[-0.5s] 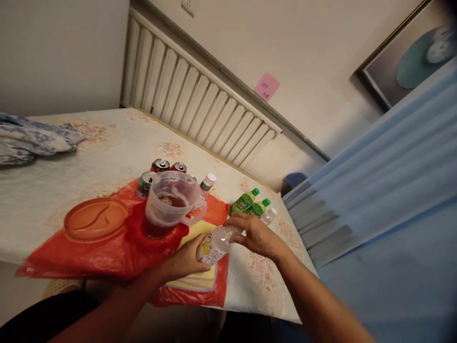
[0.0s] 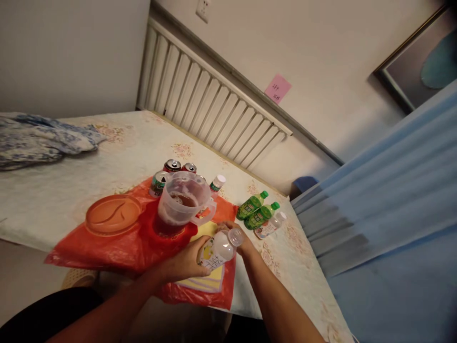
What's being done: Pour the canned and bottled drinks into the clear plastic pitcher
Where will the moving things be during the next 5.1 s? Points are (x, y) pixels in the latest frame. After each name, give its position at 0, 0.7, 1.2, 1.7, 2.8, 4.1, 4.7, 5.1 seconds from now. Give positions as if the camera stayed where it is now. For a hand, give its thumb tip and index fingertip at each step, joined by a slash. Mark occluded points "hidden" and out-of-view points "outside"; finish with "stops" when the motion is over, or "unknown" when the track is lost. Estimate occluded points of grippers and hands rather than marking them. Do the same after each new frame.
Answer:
clear bottle with yellow fruit label: (218, 250) (216, 255) (209, 253) (200, 231) (195, 213) stops
clear plastic pitcher: (181, 203) (181, 203) (182, 199) (242, 195) (251, 222) stops
left hand: (206, 272)/(214, 239) (200, 282)/(213, 244) (188, 282)/(207, 243) (187, 254)/(199, 226) (188, 231)/(192, 208) stops
right hand: (220, 225)/(218, 227) (219, 208)/(213, 209) (216, 189)/(216, 208) (282, 180)/(286, 200) (283, 187)/(293, 210) (269, 181)/(283, 198) stops

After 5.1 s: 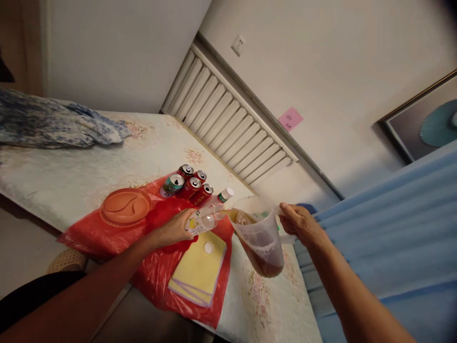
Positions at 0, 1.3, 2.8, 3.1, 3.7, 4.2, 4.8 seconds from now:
clear bottle with yellow fruit label: (202, 220) (202, 221) (201, 229) (204, 254) (207, 276) (214, 295) (222, 281)
clear plastic pitcher: (259, 238) (262, 239) (246, 231) (232, 220) (192, 200) stops
left hand: (195, 235)/(199, 214) (196, 236)/(199, 215) (189, 249)/(200, 225) (182, 282)/(203, 247) (179, 306)/(204, 269) (185, 322)/(211, 284) (198, 304)/(219, 273)
right hand: (279, 202)/(289, 220) (280, 203)/(290, 220) (283, 215)/(285, 236) (271, 211)/(271, 228) (224, 204)/(221, 219) (223, 225)/(223, 221) (215, 252)/(217, 245)

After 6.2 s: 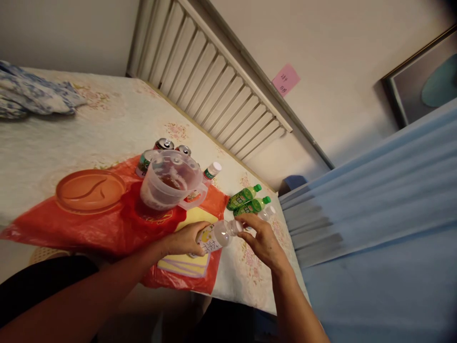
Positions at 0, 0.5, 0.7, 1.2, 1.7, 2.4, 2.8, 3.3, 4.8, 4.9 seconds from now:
clear bottle with yellow fruit label: (216, 235) (216, 237) (216, 237) (216, 236) (219, 235) (263, 245) (296, 262) (297, 251) (278, 229) (278, 229)
white cap of the fruit-label bottle: (239, 226) (238, 226) (236, 227) (237, 227) (237, 227) (274, 235) (302, 253) (300, 241) (280, 220) (280, 220)
left hand: (202, 254)/(215, 230) (202, 254)/(214, 229) (202, 255)/(214, 231) (202, 254)/(213, 232) (203, 253)/(214, 231) (201, 242)/(204, 230) (194, 241)/(198, 241) (192, 243)/(196, 238) stops
right hand: (236, 230)/(234, 221) (232, 230)/(233, 224) (231, 226)/(237, 230) (233, 232)/(234, 219) (223, 243)/(229, 223) (242, 250)/(247, 239) (273, 258)/(275, 251) (278, 244)/(279, 240) (256, 235)/(259, 232) (256, 235)/(259, 232)

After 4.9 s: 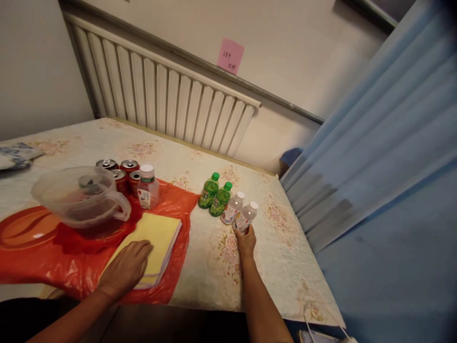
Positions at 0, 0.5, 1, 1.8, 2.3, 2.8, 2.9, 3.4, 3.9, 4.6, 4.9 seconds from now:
tea bottle with green neck band: (148, 189) (148, 189) (148, 189) (148, 189) (148, 189) (148, 189) (143, 192) (152, 198) (156, 244) (124, 286) (113, 293)
white cap of the tea bottle: (146, 169) (146, 169) (146, 169) (146, 169) (146, 169) (146, 169) (145, 173) (161, 180) (172, 221) (134, 253) (127, 253)
left hand: (145, 256)/(153, 247) (144, 256)/(153, 249) (142, 258)/(152, 253) (142, 260)/(151, 256) (142, 260)/(151, 256) (142, 261)/(152, 255) (143, 262)/(152, 254) (141, 261)/(151, 257) (132, 273)/(123, 236) (94, 325)/(113, 280) (79, 331)/(104, 285)

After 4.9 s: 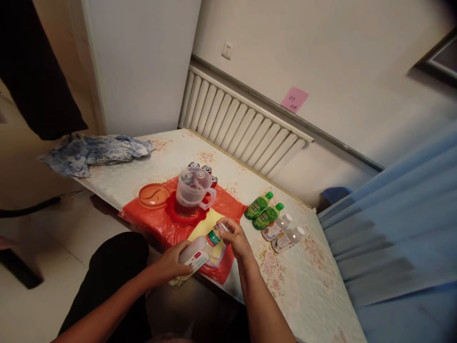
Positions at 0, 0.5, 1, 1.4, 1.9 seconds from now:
tea bottle with green neck band: (198, 254) (189, 262) (189, 264) (186, 263) (180, 261)
white cap of the tea bottle: (223, 229) (216, 234) (221, 232) (222, 232) (213, 232)
left hand: (190, 268)/(196, 246) (181, 275)/(189, 252) (183, 278)/(191, 256) (180, 275)/(188, 253) (176, 274)/(183, 253)
right hand: (219, 231)/(218, 225) (213, 236)/(211, 232) (224, 229)/(220, 224) stops

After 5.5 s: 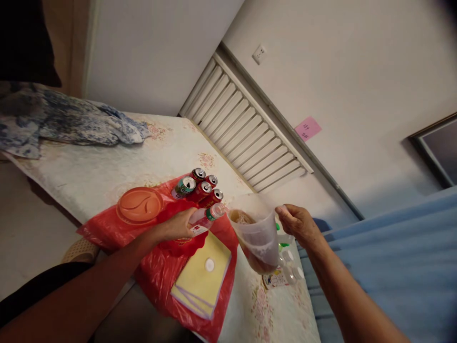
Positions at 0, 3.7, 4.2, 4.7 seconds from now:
clear plastic pitcher: (257, 234) (247, 233) (244, 225) (218, 209)
tea bottle with green neck band: (202, 220) (199, 218) (197, 202) (182, 189)
left hand: (199, 232)/(199, 218) (194, 231)/(197, 215) (193, 217)/(194, 197) (183, 201)/(178, 183)
right hand: (275, 206)/(285, 220) (275, 215)/(280, 235) (275, 219)/(279, 235) (248, 212)/(250, 225)

